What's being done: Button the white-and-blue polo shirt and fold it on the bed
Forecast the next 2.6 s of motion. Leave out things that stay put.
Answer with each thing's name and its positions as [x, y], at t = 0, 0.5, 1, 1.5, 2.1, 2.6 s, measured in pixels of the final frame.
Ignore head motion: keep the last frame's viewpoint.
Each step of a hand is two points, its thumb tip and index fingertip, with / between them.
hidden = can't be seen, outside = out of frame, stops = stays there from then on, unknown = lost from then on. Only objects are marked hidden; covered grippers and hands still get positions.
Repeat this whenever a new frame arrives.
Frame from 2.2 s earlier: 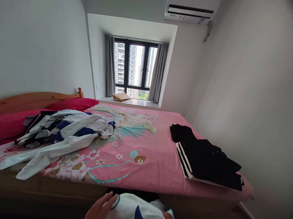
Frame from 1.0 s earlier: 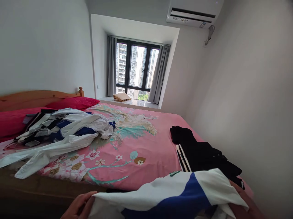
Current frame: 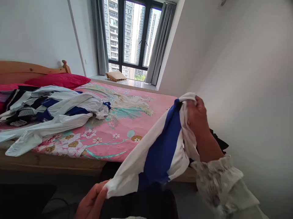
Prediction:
white-and-blue polo shirt: [158, 152] [143, 162] [144, 163] [157, 153] [173, 133] [173, 145]
left hand: [106, 187]/[106, 194] [101, 183]/[102, 186] [103, 183]/[103, 186] [139, 167]/[138, 166] [125, 135]/[123, 136] [126, 150]/[126, 139]
right hand: [188, 105]/[190, 97] [150, 185]/[148, 174] [154, 189]/[150, 178] [188, 107]/[183, 103] [253, 42]/[241, 41] [237, 70]/[229, 66]

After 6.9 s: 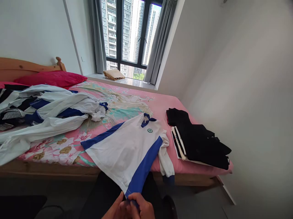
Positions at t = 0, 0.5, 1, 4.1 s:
white-and-blue polo shirt: [130, 149] [129, 152] [130, 153] [128, 186]
left hand: [126, 191]/[129, 202] [133, 196]/[132, 200] [135, 199]/[138, 214] [135, 198]/[135, 188]
right hand: [131, 202]/[127, 200] [141, 213]/[140, 197] [136, 208]/outside [179, 163]/[180, 163]

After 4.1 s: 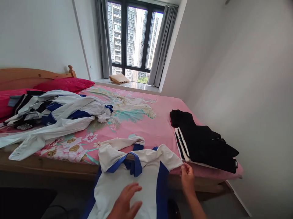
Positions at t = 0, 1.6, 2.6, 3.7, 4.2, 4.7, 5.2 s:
white-and-blue polo shirt: [130, 186] [127, 185] [128, 174] [130, 178] stops
left hand: [136, 195]/[136, 186] [103, 150]/[103, 143] [123, 139]/[121, 139] [129, 154]/[130, 153] [127, 154]/[130, 152] [130, 153]/[130, 152] [131, 153]/[129, 152]
right hand: [182, 165]/[183, 165] [171, 152]/[169, 152] [137, 155]/[134, 155] [134, 155]/[134, 154] [133, 153]/[133, 155] [133, 152]/[133, 154] [135, 152]/[133, 153]

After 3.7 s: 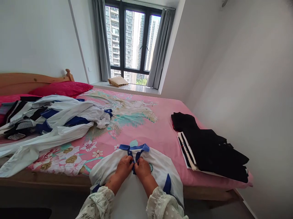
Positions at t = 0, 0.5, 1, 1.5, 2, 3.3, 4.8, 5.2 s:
left hand: [131, 164]/[133, 162] [130, 163]/[133, 161] [133, 162]/[132, 161] [133, 162]/[132, 161] [133, 163]/[131, 162] [133, 163]/[130, 160] [129, 155]/[130, 154] [130, 154]/[132, 155]
right hand: [137, 164]/[137, 163] [136, 163]/[136, 164] [136, 162]/[136, 163] [138, 161]/[136, 162] [135, 164]/[136, 164] [136, 165]/[135, 165] [137, 154]/[137, 156] [137, 156]/[137, 157]

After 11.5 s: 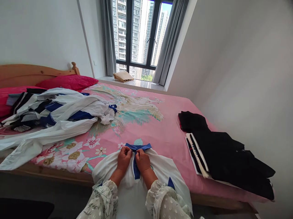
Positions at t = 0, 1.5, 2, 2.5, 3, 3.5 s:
white-and-blue polo shirt: [136, 192] [137, 198] [140, 203] outside [144, 218] outside
left hand: [131, 150]/[129, 152] [109, 155]/[107, 159] [104, 164]/[102, 164] [62, 122]/[73, 125] [106, 195]/[103, 197] [108, 215]/[108, 215]
right hand: [138, 153]/[136, 152] [172, 175]/[173, 182] [182, 166]/[183, 171] outside/[271, 150] [184, 196]/[183, 201] outside

